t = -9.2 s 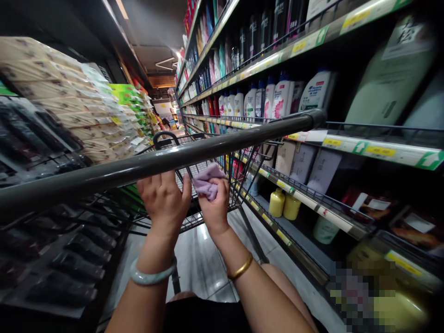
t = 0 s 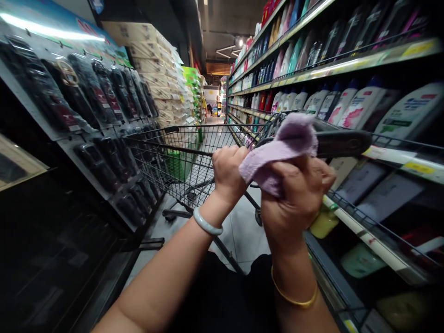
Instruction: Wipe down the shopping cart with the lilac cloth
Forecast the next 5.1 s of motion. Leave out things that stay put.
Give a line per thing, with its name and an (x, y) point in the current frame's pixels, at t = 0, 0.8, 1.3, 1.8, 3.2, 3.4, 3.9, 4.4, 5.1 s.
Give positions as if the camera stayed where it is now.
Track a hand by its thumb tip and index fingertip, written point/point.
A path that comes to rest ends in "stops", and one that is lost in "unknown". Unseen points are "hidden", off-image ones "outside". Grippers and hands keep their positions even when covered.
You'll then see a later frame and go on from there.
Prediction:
lilac cloth: (281, 151) (265, 153) (294, 146) (287, 154) (266, 153) (293, 152) (272, 153) (265, 163) (296, 166)
dark wire shopping cart: (201, 165) (207, 169) (203, 170) (203, 166) (219, 172) (219, 173) (217, 175) (222, 173) (221, 178)
left hand: (259, 152)/(247, 164) (233, 142)/(220, 157) (245, 148)/(228, 154) (253, 146)/(237, 152) (234, 154)/(216, 165) (237, 153)/(216, 166) (248, 156)/(225, 165) stops
right hand: (275, 165)/(276, 161) (269, 166)/(265, 159) (280, 161)/(280, 154) (278, 164)/(278, 157) (270, 165)/(267, 152) (280, 165)/(282, 150) (269, 171)/(264, 157) (266, 172)/(263, 165) (290, 175)/(288, 171)

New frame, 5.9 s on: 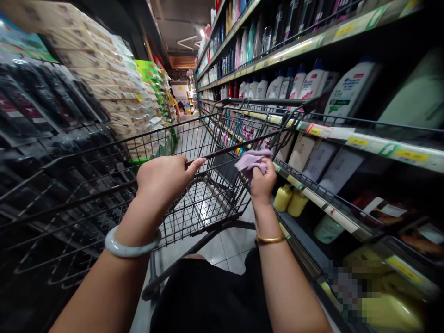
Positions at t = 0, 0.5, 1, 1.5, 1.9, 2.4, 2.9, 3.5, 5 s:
lilac cloth: (253, 162) (263, 159) (265, 163) (254, 158) (225, 160) (197, 168) (216, 162) (237, 168) (219, 174)
dark wire shopping cart: (177, 185) (179, 185) (180, 187) (181, 184) (179, 185) (179, 189) (177, 189) (172, 191) (174, 194)
left hand: (203, 159)/(182, 176) (204, 159)/(182, 176) (205, 162)/(183, 179) (205, 161)/(182, 179) (204, 162)/(183, 178) (194, 169)/(182, 179) (201, 163)/(183, 177) stops
right hand: (252, 169)/(251, 164) (263, 166)/(264, 161) (265, 165)/(271, 156) (249, 169)/(254, 160) (225, 172)/(228, 166) (208, 179)/(207, 172) (213, 174)/(219, 157) (237, 168)/(237, 163) (219, 178)/(222, 172)

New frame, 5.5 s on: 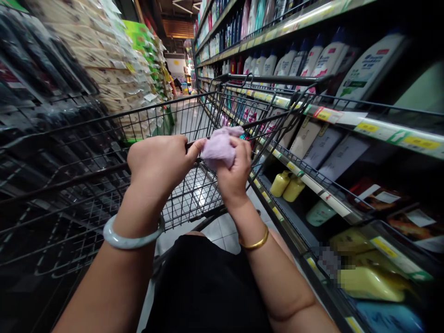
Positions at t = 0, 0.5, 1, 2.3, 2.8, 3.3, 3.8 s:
lilac cloth: (220, 147) (207, 137) (189, 153) (213, 140) (216, 138) (211, 141) (213, 144)
dark wire shopping cart: (175, 170) (175, 168) (173, 171) (173, 170) (168, 171) (166, 168) (160, 164)
left hand: (202, 142)/(183, 154) (180, 143)/(168, 153) (142, 165)/(121, 175) (131, 169)/(113, 172) (143, 163)/(120, 172) (145, 156)/(133, 168) (160, 143)/(141, 156)
right hand: (216, 153)/(222, 141) (209, 148)/(212, 128) (199, 156)/(197, 143) (216, 149)/(216, 134) (218, 147)/(217, 130) (212, 150)/(213, 134) (214, 153)/(213, 140)

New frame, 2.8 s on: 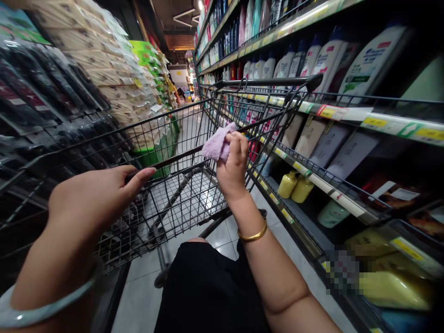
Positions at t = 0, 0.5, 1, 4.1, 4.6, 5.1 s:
lilac cloth: (219, 143) (214, 146) (216, 149) (211, 160) (204, 155) (201, 154)
dark wire shopping cart: (175, 178) (172, 175) (167, 171) (178, 161) stops
left hand: (151, 171)/(131, 180) (153, 165)/(142, 176) (166, 152)/(149, 165) (206, 136)/(198, 145) (204, 140)/(198, 147) (203, 142)/(192, 153)
right hand: (221, 152)/(218, 136) (215, 155)/(215, 140) (218, 157)/(216, 145) (212, 160)/(213, 153) (202, 161)/(206, 149) (198, 162)/(202, 151)

